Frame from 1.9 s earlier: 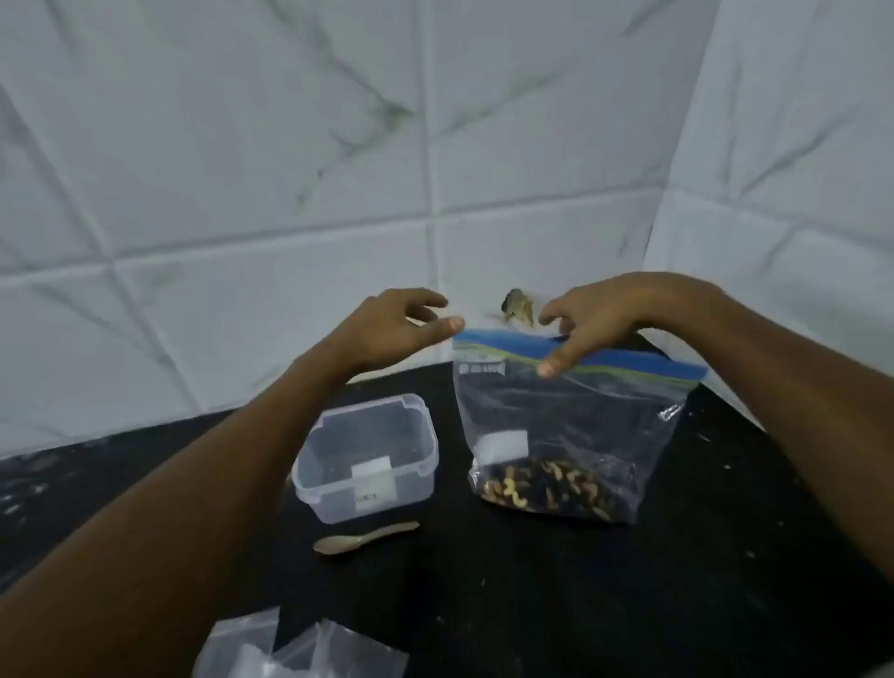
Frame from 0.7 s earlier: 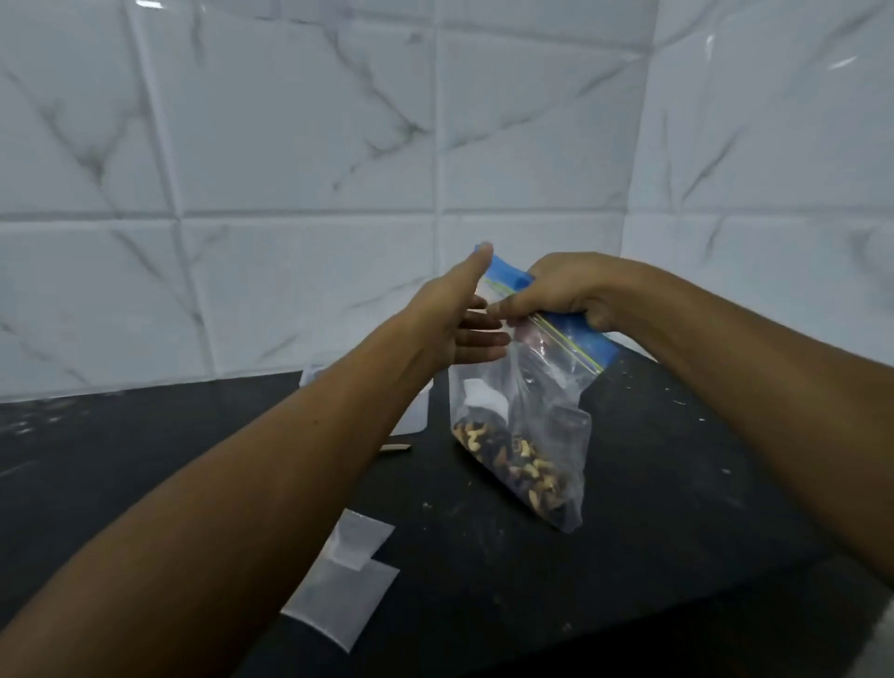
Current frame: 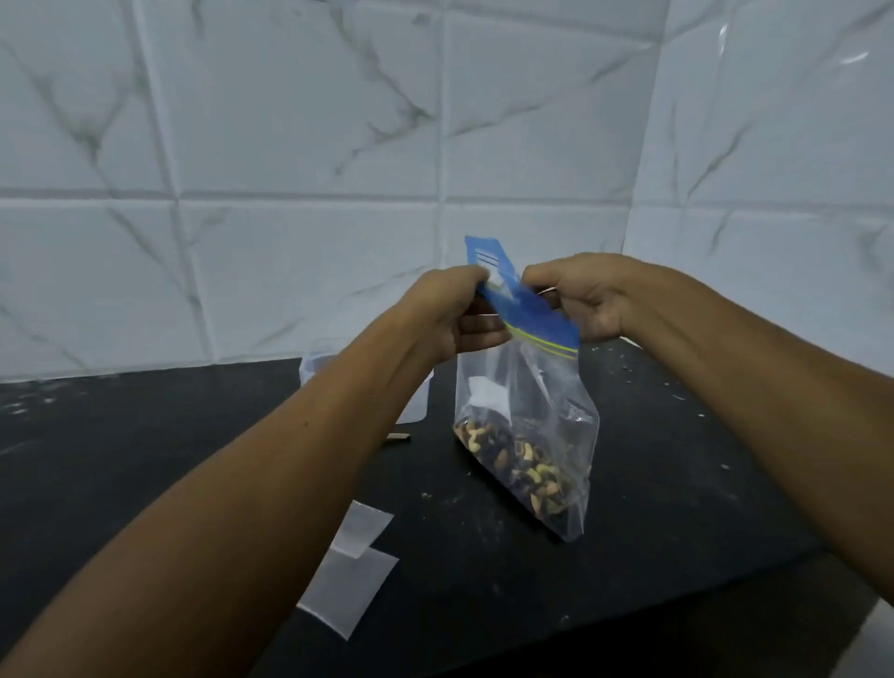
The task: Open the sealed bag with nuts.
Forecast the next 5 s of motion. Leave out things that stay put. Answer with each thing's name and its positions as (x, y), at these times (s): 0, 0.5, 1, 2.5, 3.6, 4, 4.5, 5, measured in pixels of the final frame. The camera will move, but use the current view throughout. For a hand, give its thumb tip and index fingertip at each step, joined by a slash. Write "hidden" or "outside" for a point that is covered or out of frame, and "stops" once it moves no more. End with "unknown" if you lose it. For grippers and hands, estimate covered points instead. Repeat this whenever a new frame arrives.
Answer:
large blue-zip bag of nuts: (525, 405) (521, 395) (508, 424) (497, 396) (511, 409) (502, 406) (507, 418) (512, 438)
left hand: (485, 283)/(499, 291) (470, 296)/(478, 304) (423, 327)/(449, 315) (394, 324)/(424, 318) (453, 276)/(432, 323) (450, 375)/(457, 375) (477, 350)/(445, 342) (446, 355)/(447, 358)
right hand: (519, 297)/(517, 303) (536, 272)/(551, 287) (553, 316)/(535, 314) (562, 326)/(556, 325) (536, 322)/(525, 319) (570, 361)/(555, 349) (562, 362)/(553, 355) (541, 314)/(563, 355)

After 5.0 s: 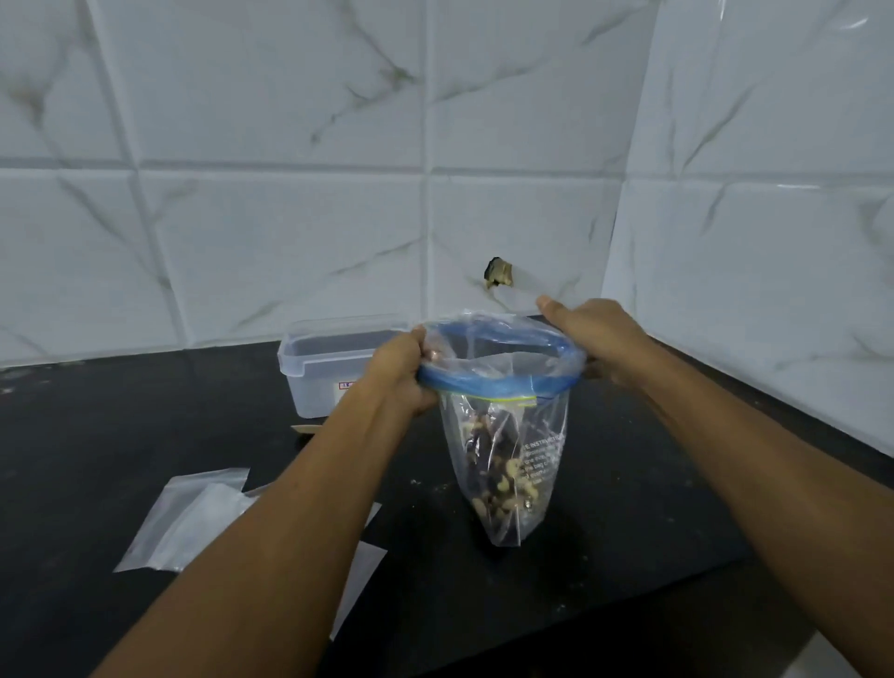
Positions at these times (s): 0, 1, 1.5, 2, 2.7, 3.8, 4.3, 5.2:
large blue-zip bag of nuts: (504, 422) (524, 407) (496, 391) (496, 403) (489, 399) (463, 425) (448, 440) (474, 454)
left hand: (433, 337)/(435, 340) (497, 330)/(473, 336) (438, 336)/(453, 322) (501, 332)/(480, 332) (394, 367)/(406, 361) (380, 344)/(388, 366) (372, 393)/(381, 396) (463, 444)/(434, 472)
right hand: (534, 292)/(557, 335) (530, 328)/(530, 356) (576, 345)/(569, 343) (560, 318)/(554, 332) (561, 366)/(551, 362) (464, 367)/(494, 372) (470, 342)/(480, 375) (451, 312)/(449, 307)

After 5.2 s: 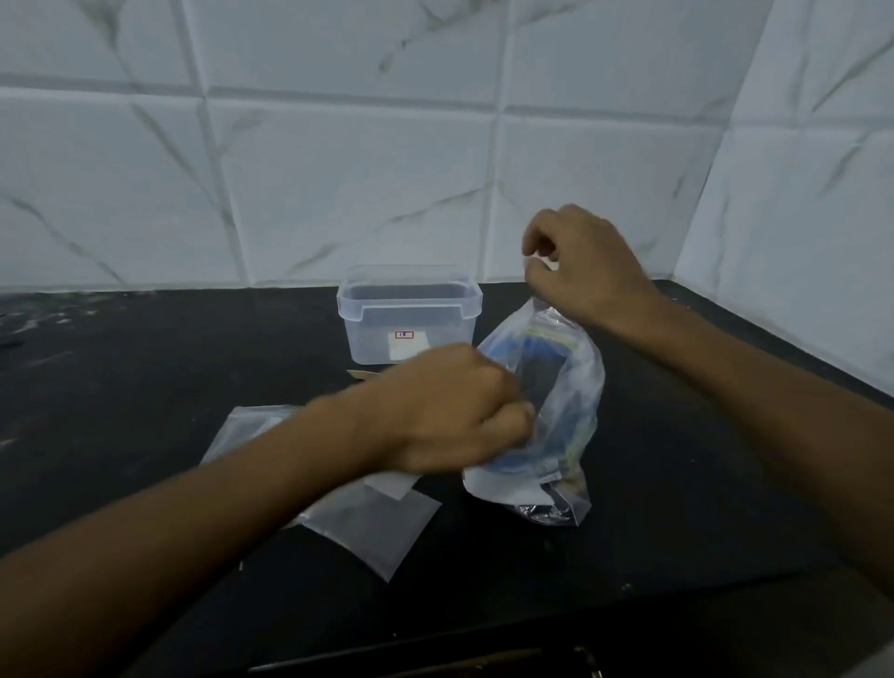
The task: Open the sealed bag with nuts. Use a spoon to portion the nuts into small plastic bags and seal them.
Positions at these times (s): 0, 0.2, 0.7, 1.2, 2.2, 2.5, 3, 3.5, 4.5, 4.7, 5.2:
large blue-zip bag of nuts: (545, 417) (526, 427) (525, 423) (523, 429) (534, 427) stops
small wooden spoon: (363, 375) hidden hidden hidden (395, 373) (388, 347) (412, 359) (509, 337) (498, 243) (514, 234) (521, 255)
small clear zip bag: (394, 484) (394, 484) (394, 484) (394, 484) (394, 484) (394, 484) (394, 484) (383, 474) (434, 325) (443, 307) (436, 312)
left hand: (541, 403)/(501, 431) (492, 394)/(438, 404) (481, 432)/(482, 418) (469, 415)/(482, 385) (363, 377)/(366, 368) (334, 346)/(339, 339) (357, 344)/(355, 337) (368, 421)/(350, 431) (420, 294)/(416, 296) (419, 319)/(438, 331) (401, 308)/(412, 318)
right hand: (527, 262)/(524, 256) (560, 417)/(571, 427) (534, 415)/(493, 352) (532, 443)/(499, 360) (463, 357)/(463, 364) (438, 312)/(439, 318) (433, 351)/(427, 373) (532, 358)/(509, 352) (453, 288)/(467, 292) (467, 274)/(481, 279) (484, 288)/(501, 311)

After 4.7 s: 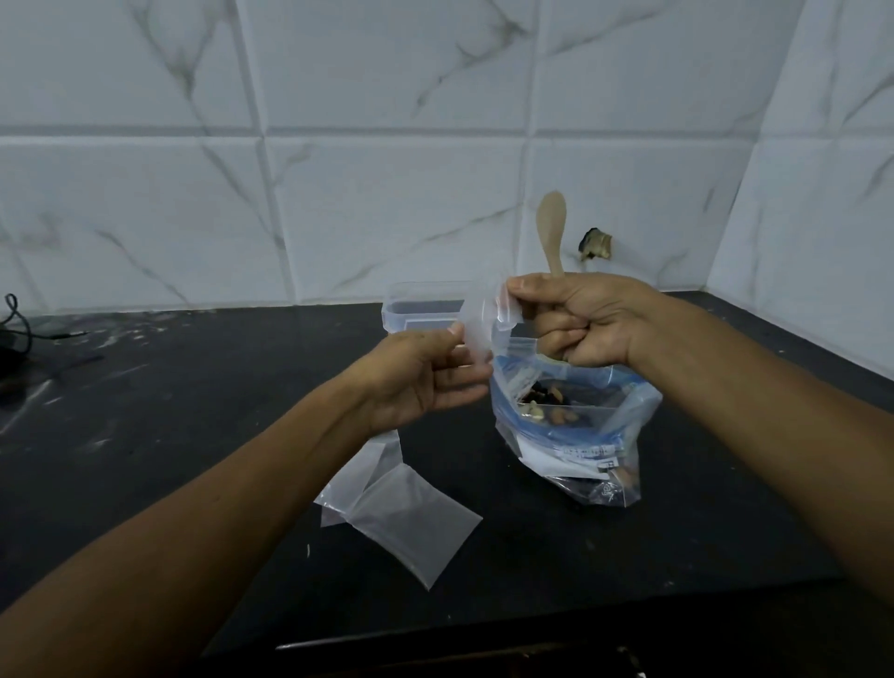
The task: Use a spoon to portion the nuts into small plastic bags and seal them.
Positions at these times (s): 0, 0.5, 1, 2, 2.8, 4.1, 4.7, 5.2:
small wooden spoon: (553, 252) (558, 270) (540, 285) (539, 309) (589, 399) (564, 384) (590, 317) (539, 307)
small clear zip bag: (486, 319) (479, 324) (490, 316) (494, 346) (504, 403) (507, 404) (528, 372) (527, 351)
left hand: (463, 330)/(479, 341) (445, 320)/(456, 330) (522, 373)/(479, 270) (539, 349)/(507, 312) (541, 418)/(524, 363) (550, 413)/(526, 362) (570, 383)/(521, 353) (572, 338)/(529, 343)
right hand: (508, 288)/(521, 292) (523, 301)/(539, 322) (502, 330)/(515, 333) (524, 299)/(525, 347) (617, 380)/(608, 388) (586, 375)/(572, 383) (621, 307)/(607, 320) (565, 288)/(554, 298)

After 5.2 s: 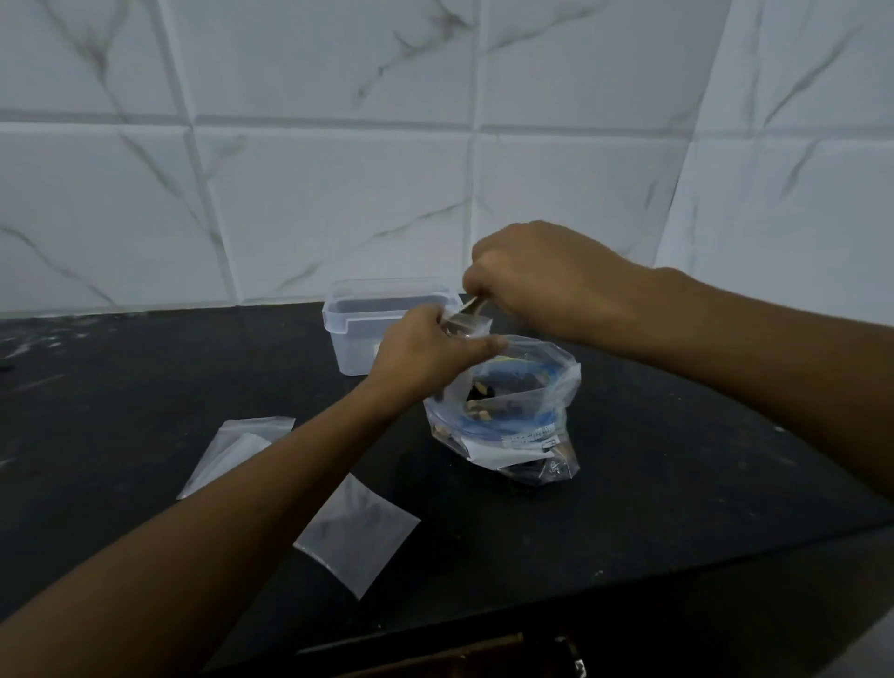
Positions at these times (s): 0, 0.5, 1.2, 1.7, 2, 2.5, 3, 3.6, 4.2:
small wooden spoon: (472, 305) (525, 382) (519, 369) (515, 359) (520, 287) (470, 283) (504, 388) (500, 384) (521, 293)
small clear zip bag: (462, 350) (438, 373) (446, 383) (420, 352) (452, 345) (451, 337) (435, 382) (430, 381) (451, 352)
left hand: (507, 335)/(466, 340) (477, 358)/(446, 339) (483, 361)/(467, 354) (459, 333)/(443, 326) (493, 341)/(457, 322) (493, 322)/(460, 328) (473, 352)/(460, 366) (463, 350)/(453, 356) (492, 351)/(456, 331)
right hand: (497, 284)/(487, 295) (546, 354)/(537, 365) (511, 391)/(503, 397) (540, 352)/(525, 358) (553, 278)/(540, 284) (501, 247)/(497, 261) (535, 362)/(530, 373) (515, 381)/(502, 387) (551, 285)/(537, 292)

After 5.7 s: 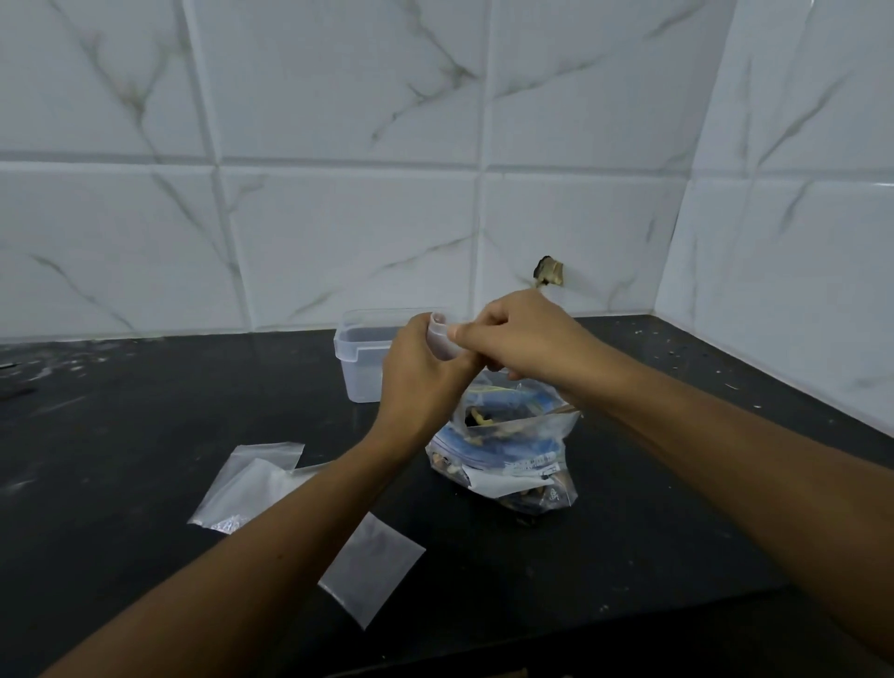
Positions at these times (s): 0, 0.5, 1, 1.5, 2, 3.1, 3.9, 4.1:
small clear zip bag: (444, 343) (393, 384) (366, 391) (372, 385) (398, 321) (371, 376) (378, 375) (378, 374)
left hand: (489, 337)/(464, 337) (381, 348)/(390, 352) (346, 345)/(354, 362) (363, 340)/(369, 352) (337, 400)/(358, 401) (355, 319)/(365, 322) (364, 329)/(369, 337) (366, 328)/(371, 339)
right hand: (443, 325)/(465, 352) (414, 341)/(416, 351) (364, 353)/(367, 356) (369, 345)/(369, 347) (414, 277)/(411, 284) (389, 336)/(389, 338) (407, 338)/(407, 341) (399, 341)/(398, 338)

